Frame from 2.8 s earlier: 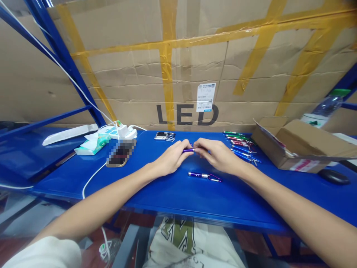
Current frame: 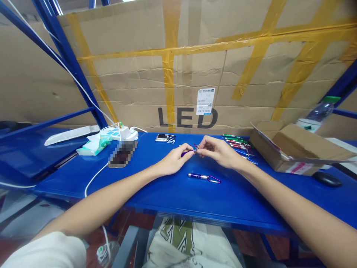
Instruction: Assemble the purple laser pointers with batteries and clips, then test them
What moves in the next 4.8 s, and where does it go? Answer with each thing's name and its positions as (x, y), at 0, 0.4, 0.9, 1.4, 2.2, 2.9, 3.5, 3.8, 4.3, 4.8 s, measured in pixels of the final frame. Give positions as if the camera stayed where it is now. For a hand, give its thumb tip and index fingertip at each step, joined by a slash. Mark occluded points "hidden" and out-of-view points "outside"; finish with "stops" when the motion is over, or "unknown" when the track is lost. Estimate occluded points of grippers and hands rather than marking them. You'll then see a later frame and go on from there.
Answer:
purple laser pointer: (188, 152) (189, 153) (187, 151) (194, 168) stops
left hand: (195, 151)/(194, 154) (196, 154)/(194, 155) (193, 152)/(192, 152) (191, 154)/(196, 150) (192, 155)/(193, 151) (195, 159)/(193, 155) stops
right hand: (197, 151)/(199, 150) (197, 154)/(192, 148) (198, 156)/(193, 153) (200, 152)/(192, 149) (196, 149)/(200, 149) (196, 156)/(194, 159) (202, 156)/(201, 160) (198, 150)/(199, 150) (196, 155)/(193, 157) (204, 154)/(204, 159)

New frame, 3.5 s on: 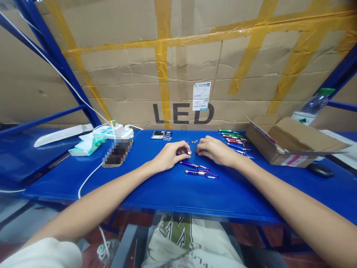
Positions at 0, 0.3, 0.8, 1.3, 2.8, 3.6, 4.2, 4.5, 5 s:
purple laser pointer: (186, 152) (186, 151) (186, 150) (186, 150) (186, 145) (186, 144) (187, 146) (185, 145) (188, 149)
left hand: (192, 156)/(190, 153) (192, 156)/(190, 152) (192, 155)/(189, 151) (192, 155)/(189, 151) (190, 147)/(192, 145) (190, 143)/(187, 154) (190, 149)/(190, 148) (190, 142)/(188, 150) (191, 152)/(192, 151)
right hand: (199, 152)/(198, 157) (194, 146)/(195, 147) (192, 151)/(189, 153) (201, 150)/(200, 155) (194, 141)/(193, 139) (194, 146)/(189, 143) (190, 148)/(193, 145) (191, 145)/(193, 148) (192, 150)/(197, 153)

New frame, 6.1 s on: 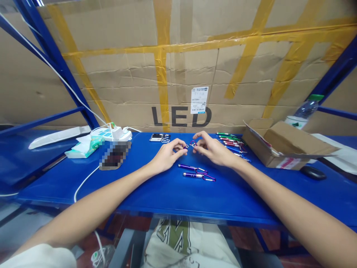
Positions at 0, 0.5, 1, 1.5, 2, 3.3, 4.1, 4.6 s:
purple laser pointer: (181, 147) (182, 147) (182, 146) (184, 146) (185, 154) (185, 164) stops
purple carabiner clip: (194, 145) (190, 144) (190, 143) (190, 145) (194, 155) (196, 163) stops
right hand: (194, 146)/(193, 142) (191, 146)/(195, 153) (188, 145)/(193, 155) (188, 150)/(195, 157) (195, 145)/(203, 158) (191, 146)/(193, 147) (189, 149)/(191, 153) (193, 142)/(193, 144)

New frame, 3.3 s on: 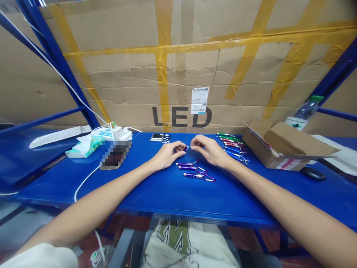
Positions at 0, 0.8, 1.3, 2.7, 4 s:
right hand: (192, 146)/(193, 147) (190, 149)/(191, 154) (193, 142)/(193, 145) (203, 148)/(197, 151) (207, 136)/(201, 134)

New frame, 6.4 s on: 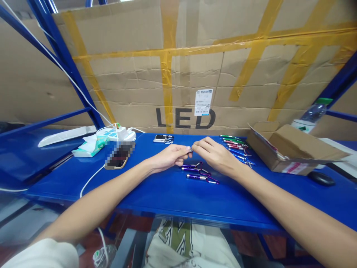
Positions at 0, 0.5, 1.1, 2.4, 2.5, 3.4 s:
left hand: (195, 147)/(189, 158) (191, 149)/(189, 154) (191, 150)/(190, 154) (191, 151)/(191, 151) stops
right hand: (196, 153)/(191, 155) (194, 148)/(194, 152) (191, 147)/(194, 152) (195, 149)/(190, 147) (193, 149)/(189, 148) (192, 149)/(193, 155)

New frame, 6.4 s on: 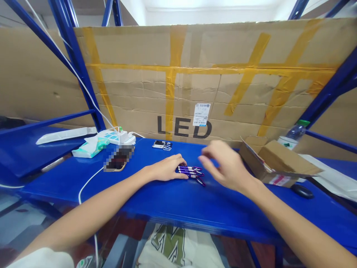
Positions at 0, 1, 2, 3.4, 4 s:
left hand: (190, 178)/(187, 167) (182, 149)/(183, 154) (168, 134)/(182, 145) stops
right hand: (193, 166)/(194, 162) (189, 175)/(190, 175) (194, 166)/(194, 170) (194, 170)/(189, 168) (193, 169)/(193, 172)

